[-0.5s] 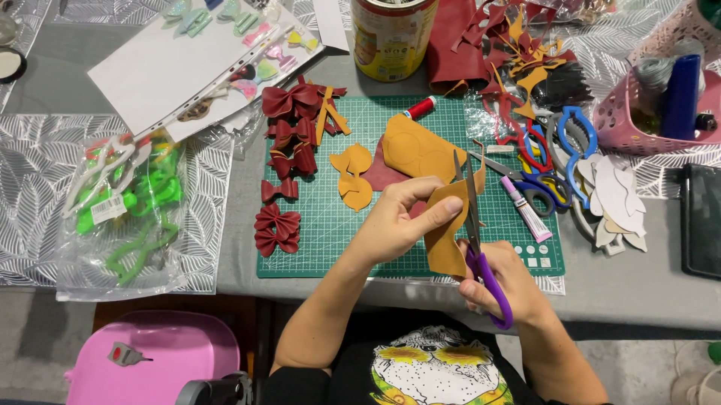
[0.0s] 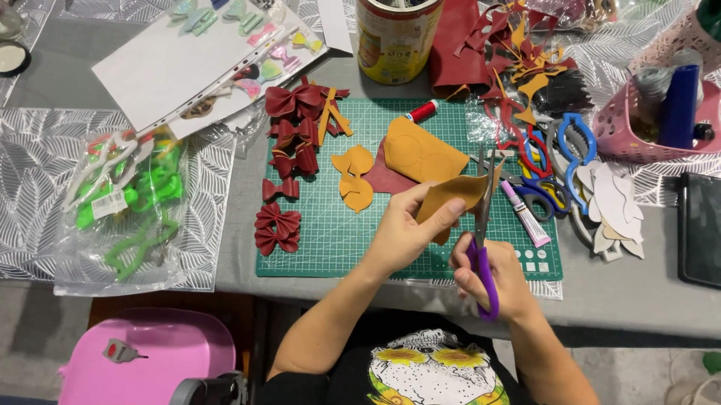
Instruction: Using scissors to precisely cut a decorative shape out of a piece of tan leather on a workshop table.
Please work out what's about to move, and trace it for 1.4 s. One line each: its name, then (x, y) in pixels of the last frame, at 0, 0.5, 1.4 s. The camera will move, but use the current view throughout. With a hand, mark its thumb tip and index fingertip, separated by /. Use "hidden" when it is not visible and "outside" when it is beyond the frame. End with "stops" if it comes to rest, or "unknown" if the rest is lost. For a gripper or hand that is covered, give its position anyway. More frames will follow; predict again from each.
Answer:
left hand: (467, 206)/(463, 217) (456, 190)/(457, 206) (458, 198)/(440, 214)
right hand: (450, 272)/(458, 277) (448, 278)/(449, 274) (473, 287)/(473, 269)

